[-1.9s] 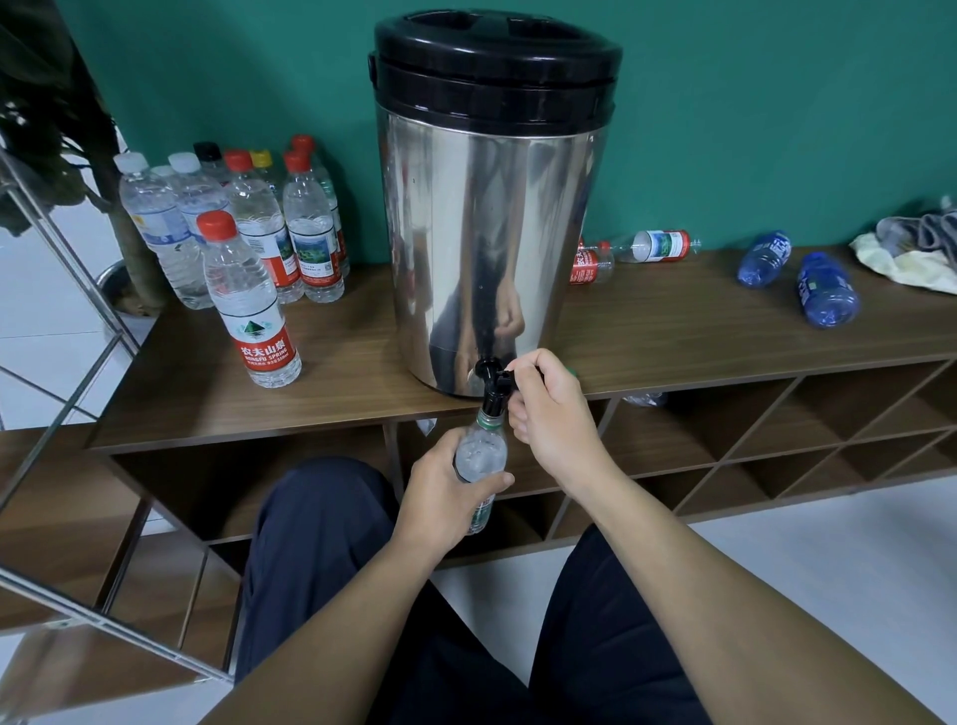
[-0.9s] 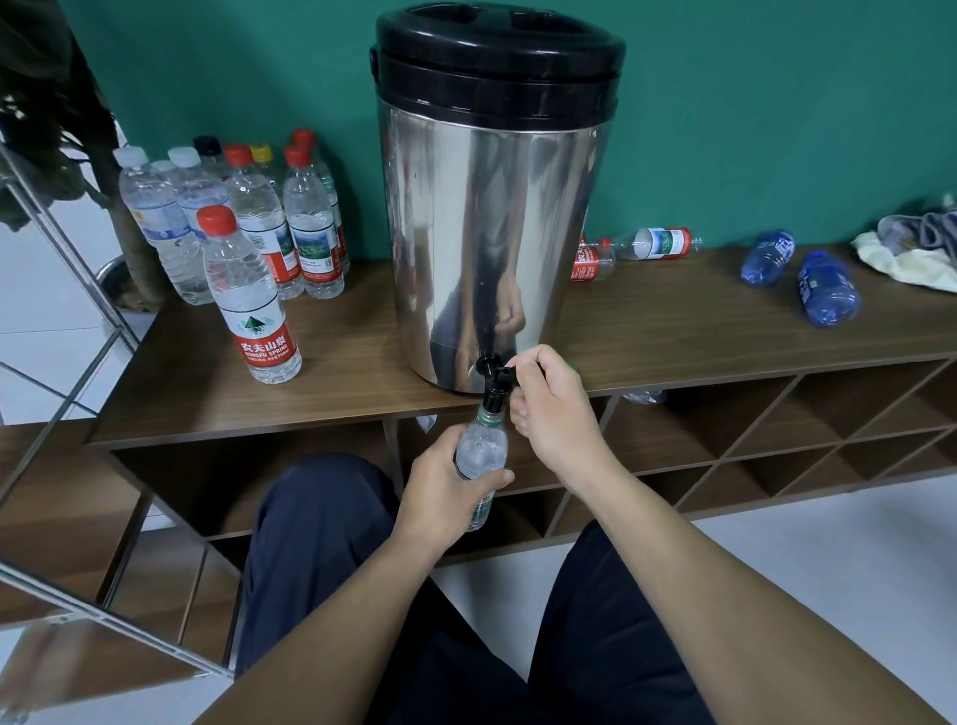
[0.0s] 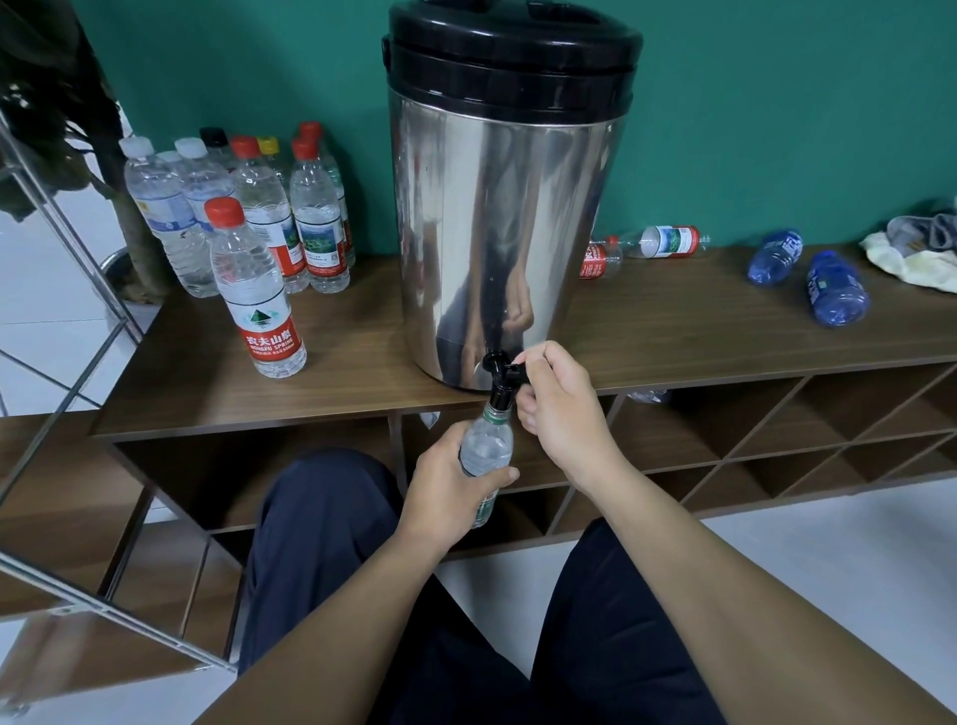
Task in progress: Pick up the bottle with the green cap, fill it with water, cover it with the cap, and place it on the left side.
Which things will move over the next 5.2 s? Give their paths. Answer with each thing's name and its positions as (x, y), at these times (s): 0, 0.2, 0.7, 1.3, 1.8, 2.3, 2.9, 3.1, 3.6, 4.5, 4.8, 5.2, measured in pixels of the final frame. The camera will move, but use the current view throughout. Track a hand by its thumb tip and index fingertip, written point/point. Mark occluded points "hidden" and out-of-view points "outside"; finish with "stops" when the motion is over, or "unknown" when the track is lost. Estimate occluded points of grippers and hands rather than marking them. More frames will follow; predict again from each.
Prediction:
clear bottle with green label: (484, 462) (484, 462) (485, 461) (484, 461) (487, 463) (498, 469) (506, 476) (515, 481) (492, 473) (335, 331) (329, 315) (322, 311)
green bottle cap: hidden hidden hidden hidden hidden (572, 369) (554, 400) (546, 414) (520, 397) (305, 229) (302, 225) (297, 226)
black dispenser tap lever: (516, 372) (515, 373) (515, 373) (527, 363) (510, 354) stops
left hand: (517, 472)/(492, 428) (517, 471)/(491, 428) (516, 470)/(493, 430) (516, 471)/(492, 430) (519, 472)/(494, 432) (531, 478)/(507, 439) (540, 486)/(520, 449) (552, 498)/(533, 445) (534, 492)/(513, 428) (378, 323)/(338, 284) (365, 299)/(324, 268) (332, 334)/(307, 279)
right hand: (534, 361)/(515, 374) (533, 359)/(515, 374) (522, 357)/(517, 377) (522, 350)/(515, 364) (549, 333)/(534, 357) (598, 374)/(587, 365) (552, 378)/(552, 385) (538, 424)/(535, 410) (502, 414)/(526, 398) (280, 239)/(332, 229) (294, 236)/(316, 228) (275, 269)/(329, 238)

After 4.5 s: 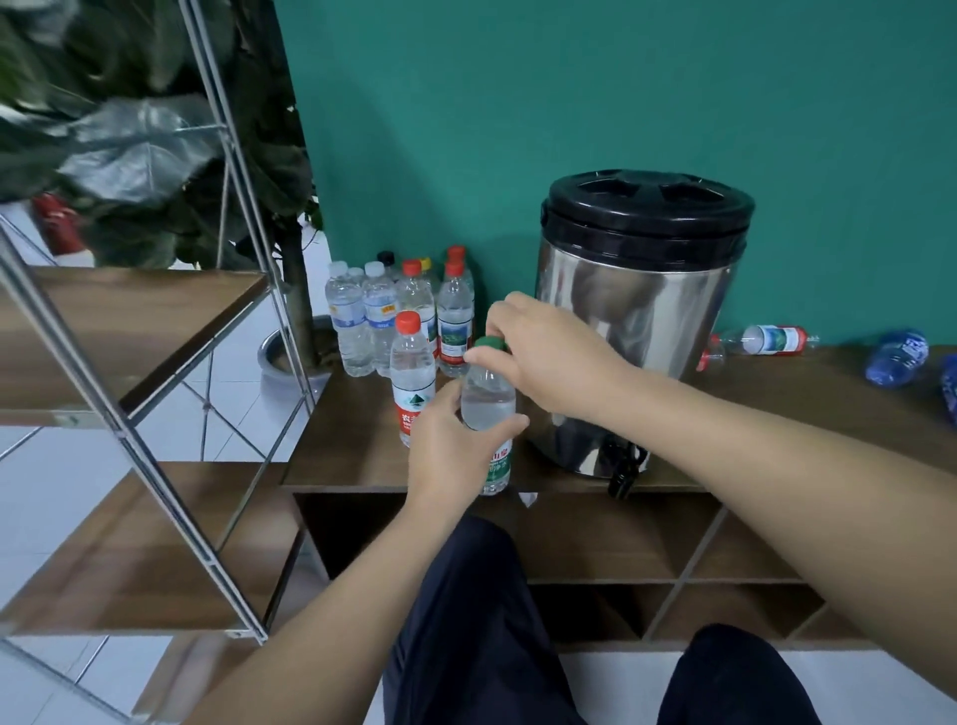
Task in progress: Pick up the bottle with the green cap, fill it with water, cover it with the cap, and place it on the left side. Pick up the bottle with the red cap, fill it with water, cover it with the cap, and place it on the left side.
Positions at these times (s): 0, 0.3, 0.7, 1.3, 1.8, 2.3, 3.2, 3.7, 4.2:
clear bottle with green label: (487, 419) (475, 403) (467, 399) (451, 383) (394, 355) (381, 342) (382, 354) stops
green bottle cap: (489, 347) (476, 339) (468, 338) (451, 323) (389, 300) (376, 290) stops
red-capped bottle with red and white label: (413, 380) (413, 380) (413, 380) (405, 375) (350, 350) (342, 339) (361, 354) stops
left hand: (525, 415)/(491, 381) (507, 392)/(474, 365) (476, 418)/(461, 374) (424, 403)/(401, 374) (371, 374)/(348, 359) (352, 378)/(332, 355) (510, 329)/(527, 337) (839, 379)/(824, 365) (724, 343)/(677, 330)
right hand: (467, 352)/(500, 343) (464, 344)/(478, 338) (446, 368)/(480, 342) (431, 404)/(449, 380) (377, 375)/(403, 362) (366, 361)/(396, 352) (554, 324)/(526, 328) (865, 399)/(858, 392) (767, 382)/(778, 360)

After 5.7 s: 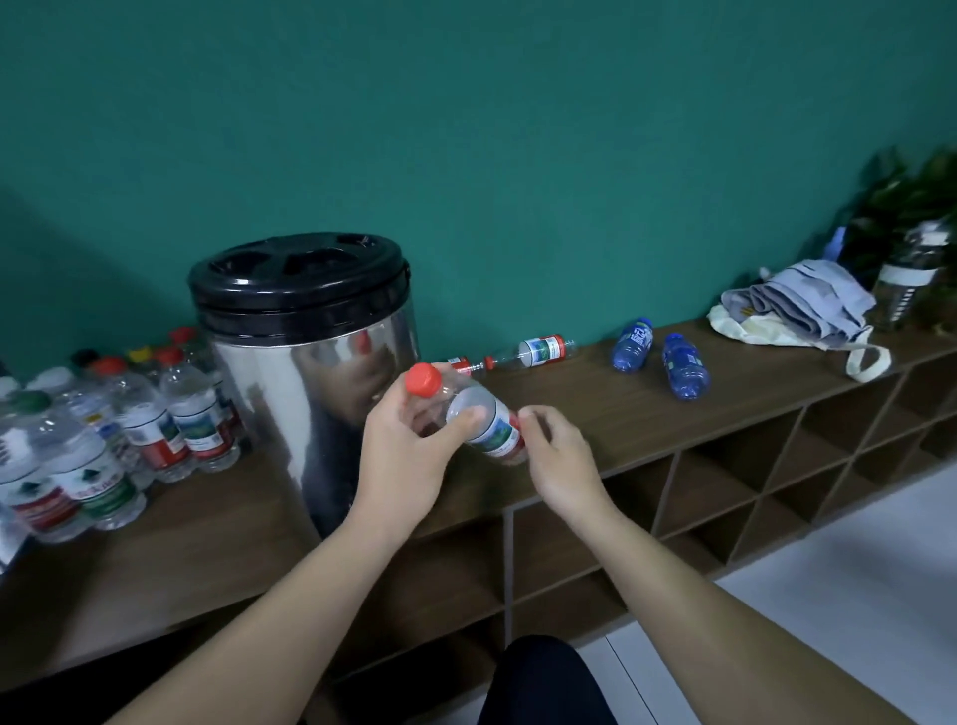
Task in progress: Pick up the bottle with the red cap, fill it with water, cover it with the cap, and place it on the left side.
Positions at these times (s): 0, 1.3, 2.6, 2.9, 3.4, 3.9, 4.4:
clear bottle with red landscape-picture label: (477, 419) (363, 585) (367, 660) (365, 651) (360, 634) stops
red bottle cap: (423, 381) (399, 433) (447, 504) (437, 511) hidden hidden hidden
black dispenser tap lever: (350, 522) (350, 522) (350, 522) (350, 522) (350, 516) (376, 529) (380, 528)
left hand: (480, 410)/(462, 376) (422, 545)/(422, 499) (397, 675)/(384, 619) (397, 659)/(378, 608) (390, 638)/(373, 587) (393, 632)/(380, 585) (389, 633)/(373, 590)
right hand: (523, 408)/(520, 409) (396, 424)/(400, 431) (443, 517)/(441, 499) (435, 486)/(435, 480) (330, 508)/(342, 533) (380, 512)/(363, 532) (371, 514)/(363, 536)

